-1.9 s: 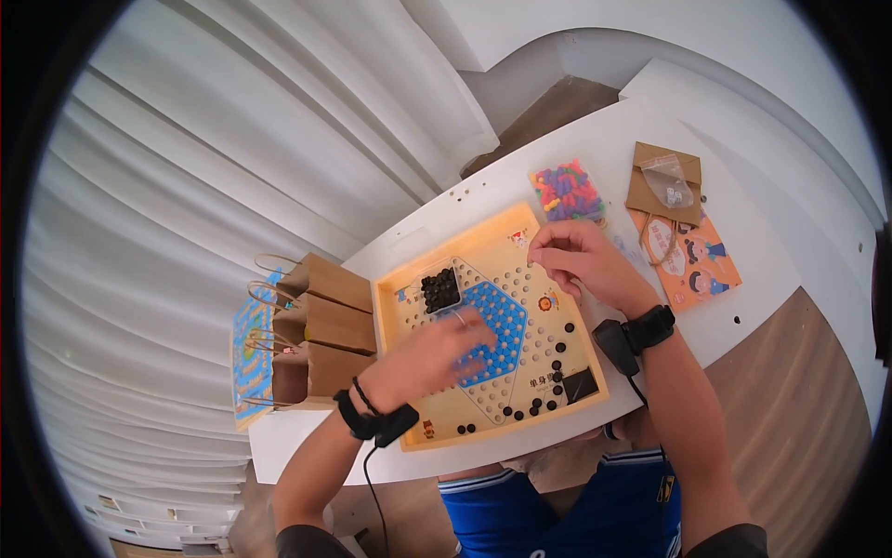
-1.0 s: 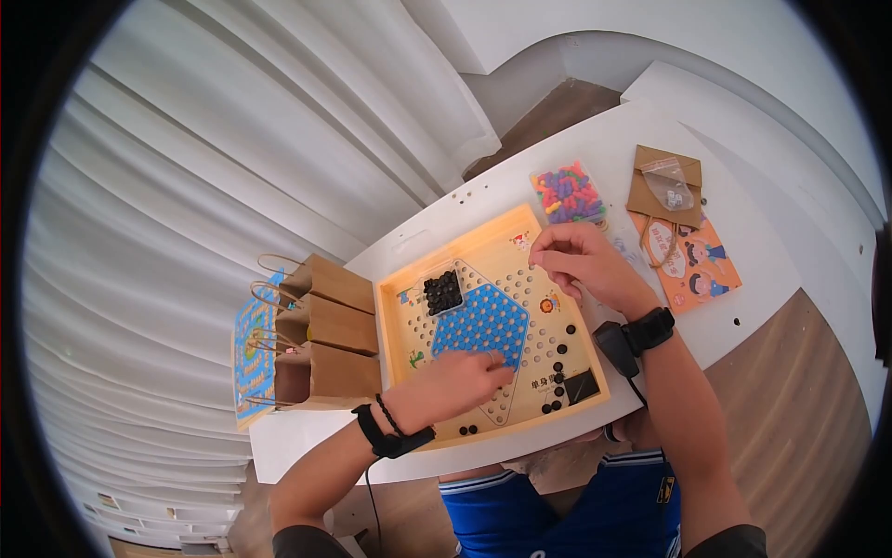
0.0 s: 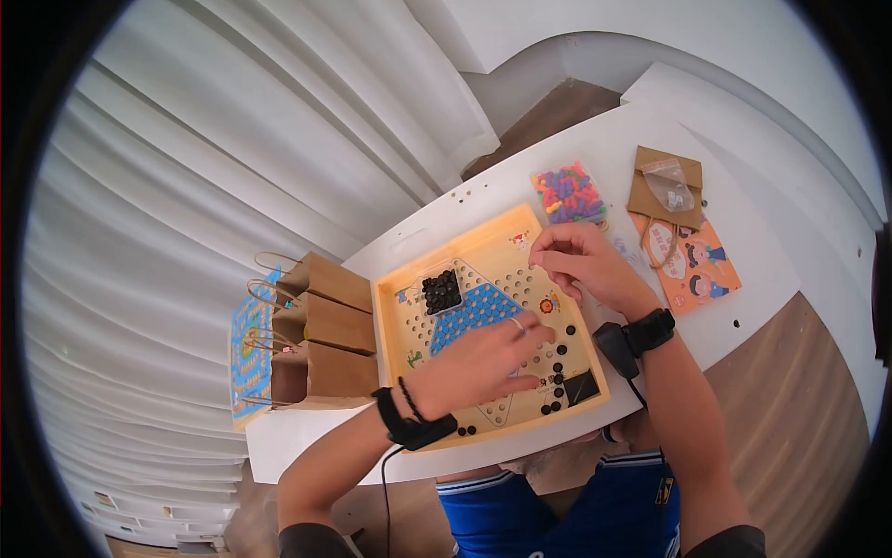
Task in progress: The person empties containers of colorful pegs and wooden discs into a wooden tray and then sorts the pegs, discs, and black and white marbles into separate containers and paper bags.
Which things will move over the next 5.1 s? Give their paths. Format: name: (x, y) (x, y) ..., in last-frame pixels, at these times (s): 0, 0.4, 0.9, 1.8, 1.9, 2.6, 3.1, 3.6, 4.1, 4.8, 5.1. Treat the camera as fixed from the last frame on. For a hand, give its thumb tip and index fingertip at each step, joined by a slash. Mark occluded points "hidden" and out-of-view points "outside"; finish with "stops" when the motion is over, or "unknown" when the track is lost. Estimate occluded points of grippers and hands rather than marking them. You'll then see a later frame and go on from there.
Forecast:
pair of black game pieces: (467, 430) (467, 430) (467, 430) (467, 430) (467, 430) (467, 430) (467, 430) (467, 430) (468, 429) (465, 407) (428, 295)
left hand: (533, 375)/(546, 338) (556, 374)/(564, 360) (502, 351)/(506, 345) (503, 358)/(504, 348) (492, 352)/(494, 343) (455, 360)/(459, 351) (450, 357)/(455, 351) (450, 355)/(454, 336) (464, 437)/(479, 423) (465, 416)/(467, 407) (432, 309)/(436, 294)

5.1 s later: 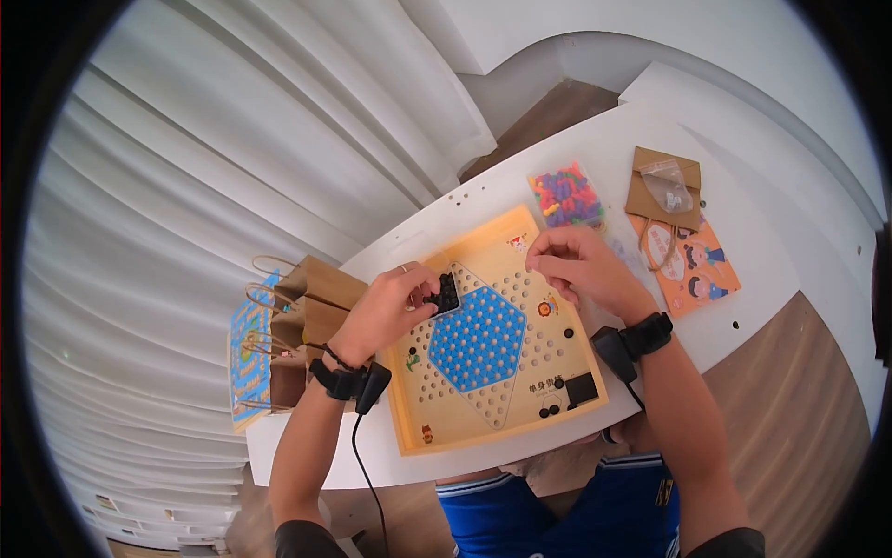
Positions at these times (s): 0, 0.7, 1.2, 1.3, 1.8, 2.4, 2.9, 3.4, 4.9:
small bunch of black game pieces: (549, 410) (559, 407) (558, 409) (558, 409) (516, 368) (466, 318) hidden hidden hidden
left hand: (431, 313)/(434, 297) (556, 413)/(572, 395) (547, 396)/(551, 388) (548, 403)/(556, 394) (558, 413)/(565, 402) (466, 329)/(467, 318) (530, 334)/(536, 313) (556, 339)/(555, 329) (363, 332)/(373, 349)
right hand: (531, 264)/(537, 275) (532, 264)/(537, 273) (531, 264)/(537, 274) (531, 264)/(537, 274) (531, 264)/(537, 275) (532, 265)/(537, 276) (531, 265)/(536, 275) (529, 265)/(535, 275) (472, 277)/(467, 268)

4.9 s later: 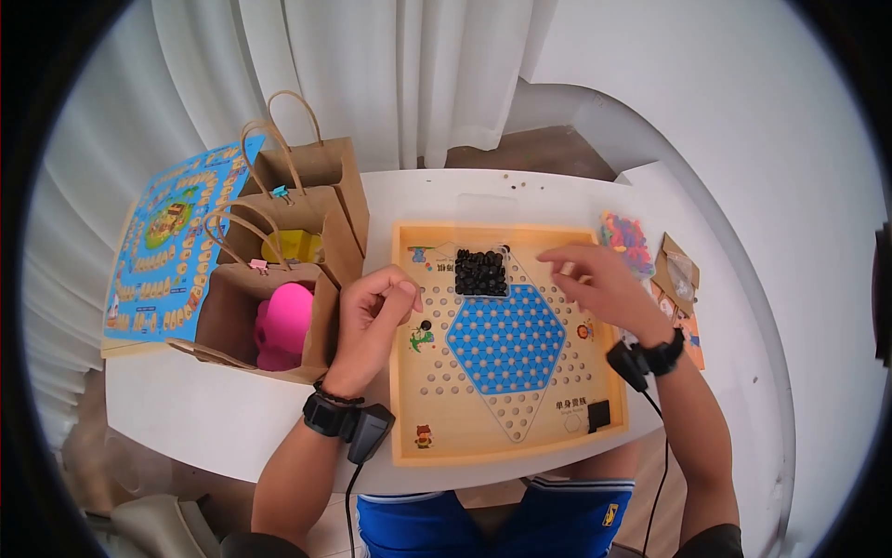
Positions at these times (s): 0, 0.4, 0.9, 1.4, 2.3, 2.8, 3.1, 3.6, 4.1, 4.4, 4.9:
clear box of black pieces: (481, 272) (481, 272) (481, 272) (473, 269) (471, 271) (471, 284) (471, 283) (467, 292) (468, 290) (468, 290) (463, 296)
right hand: (558, 278)/(546, 264) (512, 264)/(512, 251) (520, 291)/(520, 284) (501, 249)/(496, 242) (478, 291)/(485, 271) (485, 315)/(483, 284) (491, 307)/(494, 287) (509, 255)/(523, 249) (438, 337)/(435, 318) (444, 342)/(443, 327) (502, 283)/(497, 270)

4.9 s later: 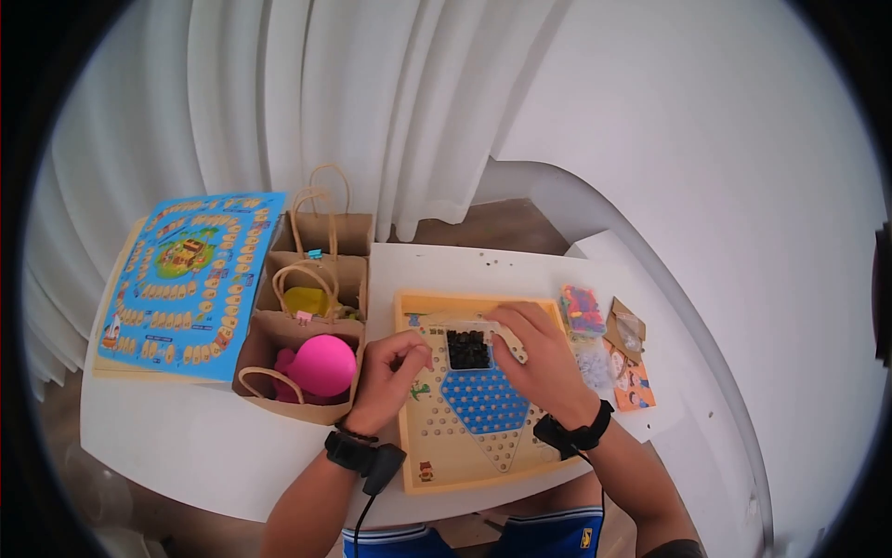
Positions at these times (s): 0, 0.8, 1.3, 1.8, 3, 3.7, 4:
clear box of black pieces: (468, 350) (474, 355) (628, 344) (604, 367) hidden (602, 370) (602, 370)
clear box of colorful pegs: (581, 310) (581, 310) (581, 310) (581, 310) (579, 302) (469, 337) (435, 332)
right hand: (495, 340)/(492, 331) (482, 375)/(495, 357) (629, 369)/(640, 349) (610, 392)/(616, 374) (566, 317)/(587, 304) (458, 368)/(480, 334) (436, 344)/(447, 323)

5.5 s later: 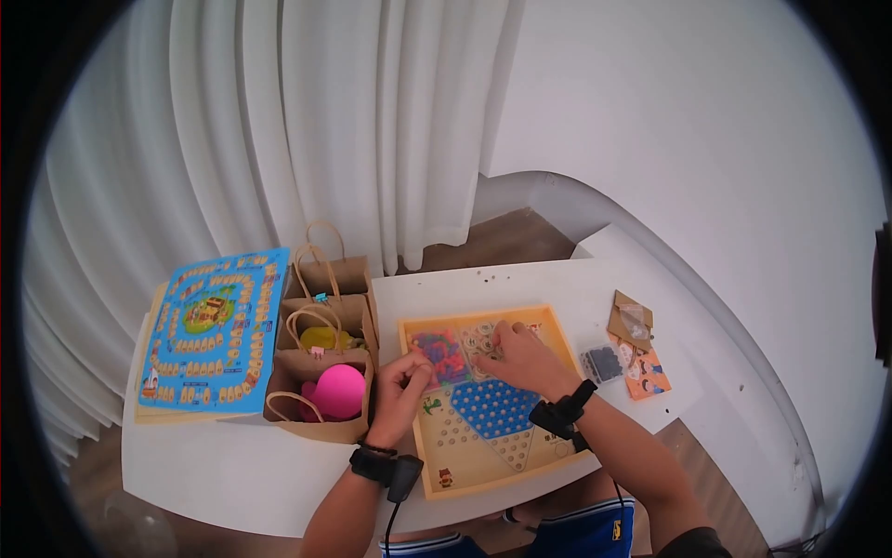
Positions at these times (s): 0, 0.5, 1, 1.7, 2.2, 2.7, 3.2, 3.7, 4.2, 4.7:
clear box of black pieces: (602, 364) (602, 364) (603, 356) (605, 345) (526, 328) (544, 358) (528, 381) (534, 367) stops
clear box of white pieces: (587, 367) (587, 367) (589, 360) (593, 350) (515, 333) (523, 334) stops
right hand: (476, 367)/(501, 343) (459, 388)/(499, 341) (565, 342)/(577, 331) (592, 366)/(615, 342) (519, 347)/(545, 321) (536, 371)/(561, 348) (526, 403)/(545, 367) (526, 376)/(555, 361) (599, 319)/(611, 323) (631, 327)/(646, 332)

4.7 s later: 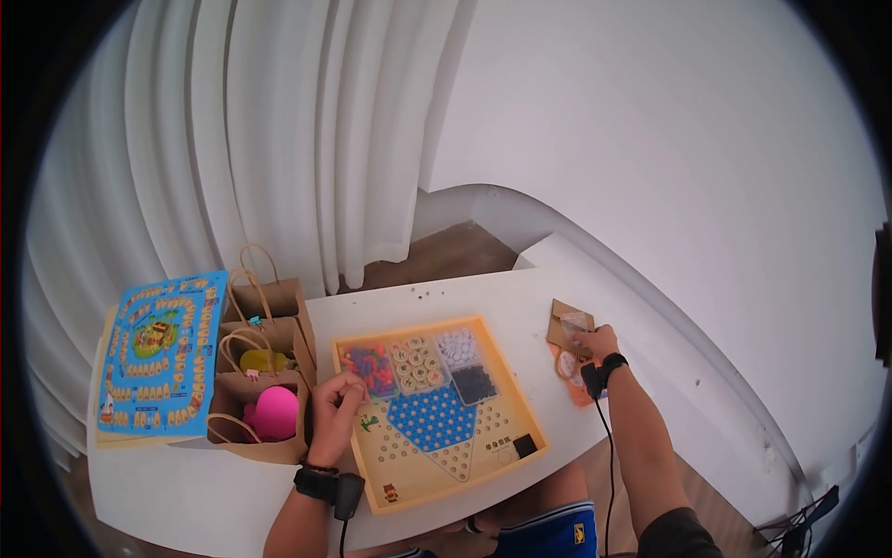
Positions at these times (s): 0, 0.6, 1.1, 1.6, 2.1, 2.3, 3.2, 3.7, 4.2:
flat paper bag with orange booklet and plastic pouch: (571, 332) (585, 351) (573, 364) (576, 328) (423, 441) (415, 456) (420, 451) (420, 451) (432, 451)
left hand: (359, 390)/(361, 401) (359, 387)/(361, 401) (359, 386)/(361, 399) (361, 387)/(363, 399) (359, 383)/(364, 394) (359, 384)/(361, 395) (359, 380)/(363, 395) (366, 385)/(371, 394) (459, 492)/(462, 440)
right hand: (571, 334)/(588, 337) (597, 337)/(599, 345) (574, 365)/(589, 355) (583, 326)/(583, 308) (431, 429)/(414, 411) (419, 439)/(400, 418) (544, 326)/(557, 342) (548, 325)/(563, 343) (549, 326)/(565, 343)

